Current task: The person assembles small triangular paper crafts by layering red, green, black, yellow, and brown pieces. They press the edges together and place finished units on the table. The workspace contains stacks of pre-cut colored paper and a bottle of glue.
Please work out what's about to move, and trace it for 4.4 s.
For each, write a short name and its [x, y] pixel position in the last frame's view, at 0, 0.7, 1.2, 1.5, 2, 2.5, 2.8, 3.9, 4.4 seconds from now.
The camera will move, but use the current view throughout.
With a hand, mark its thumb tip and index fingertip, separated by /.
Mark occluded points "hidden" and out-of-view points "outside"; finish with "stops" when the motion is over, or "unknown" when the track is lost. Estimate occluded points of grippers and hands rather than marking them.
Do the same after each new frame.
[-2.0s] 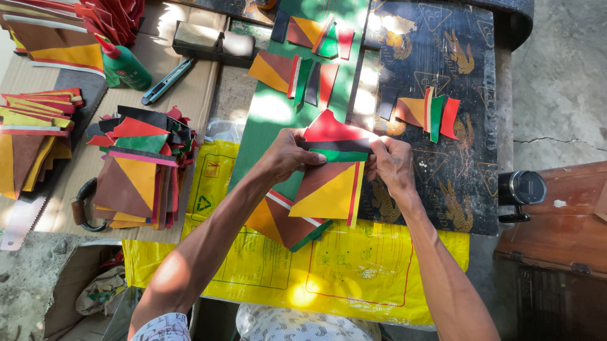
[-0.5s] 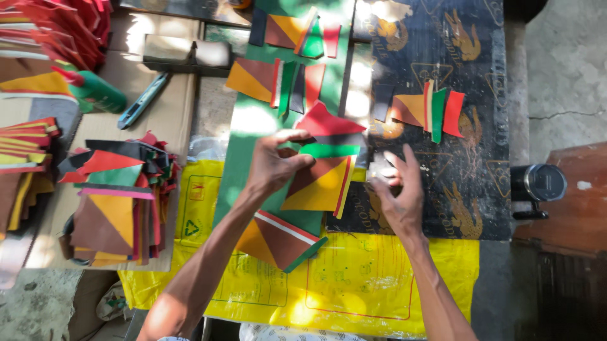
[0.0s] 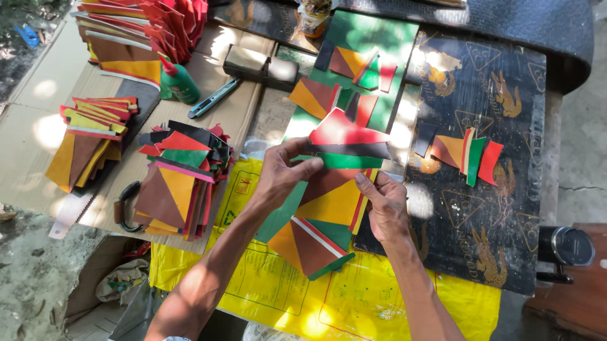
yellow, brown, green and black patchwork panel: [339, 186] [332, 188] [328, 189] [328, 192] [349, 193] [367, 191] [355, 184] [365, 164] [361, 160]
red triangular piece: [343, 131] [332, 136] [331, 137] [363, 157] [404, 196] [416, 195] [449, 244] [397, 217] [419, 200]
left hand: [318, 162]/[319, 142] [299, 144]/[313, 155] [310, 153]/[310, 163] [337, 166]/[331, 172] [391, 168]/[378, 169] [400, 152]/[385, 161] [397, 157]/[389, 156] [392, 207]/[385, 187] [375, 205]/[380, 183]
right hand: [358, 177]/[355, 169] [350, 180]/[350, 173] [349, 181]/[346, 175] [362, 166]/[365, 155] [402, 169]/[405, 161] [424, 176]/[425, 175] [437, 211]/[440, 200] [400, 208]/[414, 203] [403, 225]/[412, 195]

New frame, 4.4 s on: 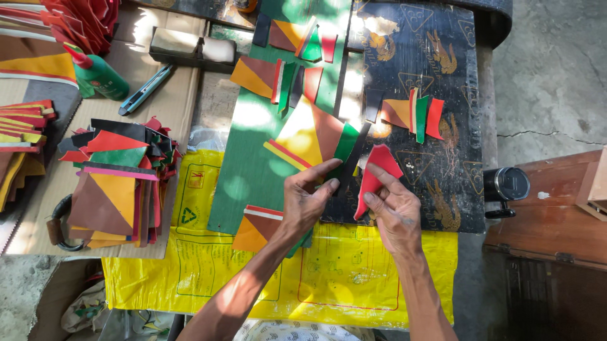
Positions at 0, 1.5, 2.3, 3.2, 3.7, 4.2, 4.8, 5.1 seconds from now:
left hand: [337, 183]/[339, 161] [343, 184]/[340, 157] [346, 185]/[341, 157] [347, 190]/[339, 157] [346, 192]/[336, 156] [331, 182]/[341, 155] [342, 192]/[338, 157] [341, 194]/[336, 158]
right hand: [366, 199]/[371, 168] [360, 196]/[370, 156] stops

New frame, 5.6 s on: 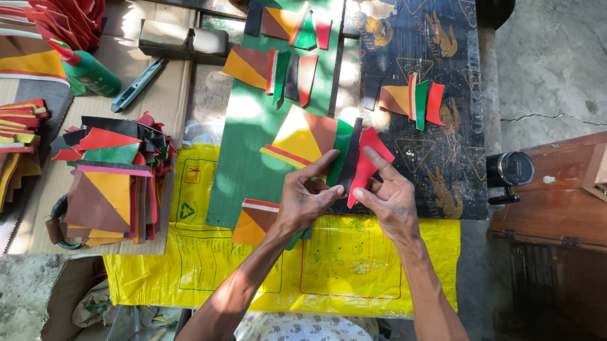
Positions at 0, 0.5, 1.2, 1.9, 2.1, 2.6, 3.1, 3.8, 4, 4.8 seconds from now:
yellow, brown, green and black patchwork panel: [314, 142] [311, 144] [311, 143] [320, 149] [320, 151] [312, 148] [312, 157] stops
red triangular piece: [369, 160] [373, 159] [371, 161] [367, 172] [368, 170] [364, 175] [362, 176] [360, 176] [359, 178] [356, 181]
left hand: [341, 191]/[334, 151] [345, 182]/[333, 150] [345, 178]/[332, 150] [347, 184]/[340, 162] [346, 185]/[337, 168] [343, 188]/[334, 167] [337, 183]/[331, 166] stops
right hand: [356, 194]/[367, 149] [358, 191]/[373, 152] [354, 193]/[364, 159] [353, 197]/[362, 169] [356, 193]/[362, 168] [355, 189]/[359, 169] [351, 189]/[356, 171] stops

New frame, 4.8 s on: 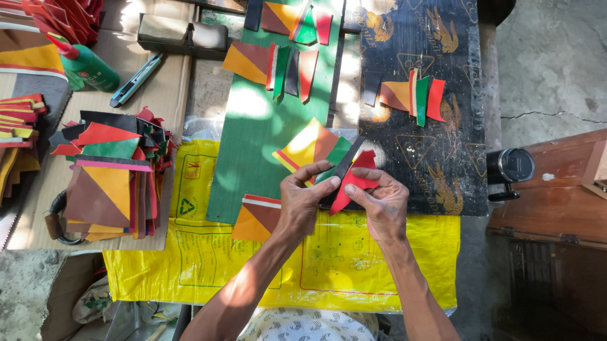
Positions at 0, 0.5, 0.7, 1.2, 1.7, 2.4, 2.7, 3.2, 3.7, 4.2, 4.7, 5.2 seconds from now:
yellow, brown, green and black patchwork panel: [317, 152] [314, 152] [313, 153] [317, 165] [305, 191] [293, 193] [293, 193] [295, 195] [292, 195] [293, 197] stops
red triangular piece: [357, 177] [353, 177] [353, 178] [367, 182] [363, 187] [354, 189] [352, 188] [351, 188] [350, 198] [347, 197] [346, 203] [348, 206]
left hand: [334, 179]/[330, 165] [336, 178]/[328, 168] [336, 178]/[328, 169] [341, 213]/[340, 173] [330, 196]/[352, 157] [330, 192]/[347, 158] [328, 192]/[347, 160] [333, 195]/[348, 165] [329, 193]/[348, 170] [330, 196]/[347, 171] [329, 190]/[345, 164] [331, 187]/[345, 163]
right hand: [349, 188]/[354, 170] [348, 185]/[353, 167] [347, 187]/[352, 169] [359, 181]/[366, 166] [348, 197]/[354, 174] [348, 194]/[353, 168] [346, 194]/[352, 168] [341, 197]/[348, 171] [348, 196]/[351, 176] [342, 195]/[347, 175] [344, 192]/[349, 175] [349, 185]/[359, 178]

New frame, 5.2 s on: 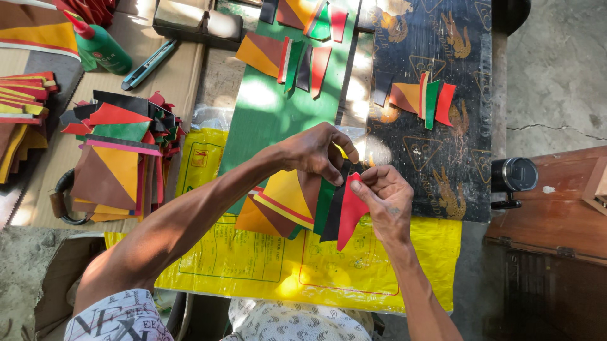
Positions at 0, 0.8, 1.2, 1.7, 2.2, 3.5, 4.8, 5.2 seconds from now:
yellow, brown, green and black patchwork panel: [302, 193] [319, 190] [314, 194] [311, 190] [315, 195] [350, 183] [347, 180] [349, 177]
red triangular piece: [353, 204] [372, 181] [371, 182] [364, 178] [366, 176] [354, 143] [362, 131] [361, 130]
left hand: [337, 183]/[352, 161] [350, 181]/[362, 158] [354, 182]/[362, 158] [342, 189]/[362, 160] [352, 186]/[363, 160] [351, 147]/[355, 139] [352, 149]/[358, 121] [355, 145]/[358, 121]
right hand: [355, 183]/[364, 176] [364, 180]/[375, 157] [360, 181]/[375, 160] [359, 184]/[371, 159] [357, 180]/[375, 154] [360, 165]/[364, 136] [359, 152]/[373, 127] [369, 150]/[375, 118]

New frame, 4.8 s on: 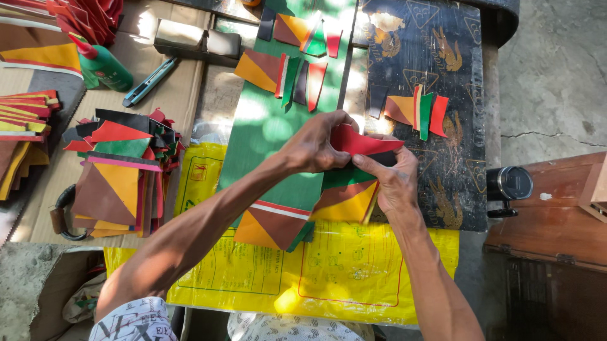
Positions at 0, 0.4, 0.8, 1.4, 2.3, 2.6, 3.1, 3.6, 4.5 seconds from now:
yellow, brown, green and black patchwork panel: [345, 189] [347, 186] [344, 177] [343, 176] [340, 175] [339, 174] [341, 180] [344, 176] [333, 180]
red triangular piece: [358, 142] [357, 141] [352, 128] [350, 120] [349, 120] [348, 119] [348, 128] [348, 124] [338, 129]
left hand: [349, 159]/[355, 132] [352, 155]/[355, 132] [346, 142]/[346, 127] [346, 133]/[345, 119] [346, 131]/[341, 113] [346, 131]/[336, 107] [340, 122]/[342, 119] [312, 130]/[318, 135] [314, 144]/[314, 136]
right hand: [356, 162]/[369, 138] [365, 160]/[371, 129] [382, 167]/[376, 133] [372, 171]/[370, 141] [369, 170]/[368, 141] [371, 164]/[370, 142] [358, 154]/[361, 140] [360, 152]/[365, 134] [342, 161]/[350, 137]

